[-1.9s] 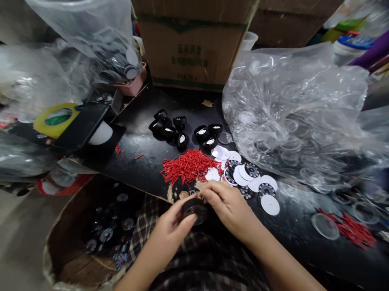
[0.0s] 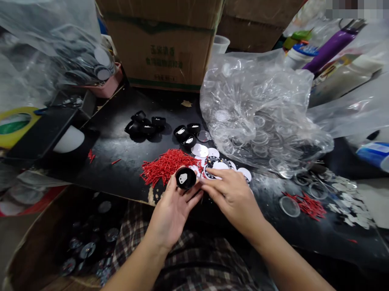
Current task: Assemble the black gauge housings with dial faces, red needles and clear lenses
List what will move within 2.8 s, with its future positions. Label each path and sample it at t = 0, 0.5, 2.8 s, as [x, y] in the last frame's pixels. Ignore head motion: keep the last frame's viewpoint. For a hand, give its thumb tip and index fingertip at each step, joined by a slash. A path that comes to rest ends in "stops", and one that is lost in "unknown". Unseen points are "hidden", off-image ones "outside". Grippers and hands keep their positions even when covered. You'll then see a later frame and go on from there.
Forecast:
black gauge housing: [185, 179] [184, 190] [178, 186]
black printed dial face: [211, 173] [200, 181] [179, 184]
left hand: [174, 175]/[187, 171] [168, 183]/[179, 174] [176, 188]/[174, 176]
right hand: [211, 183]/[207, 178] [205, 181]/[202, 177] [187, 192]/[187, 199]

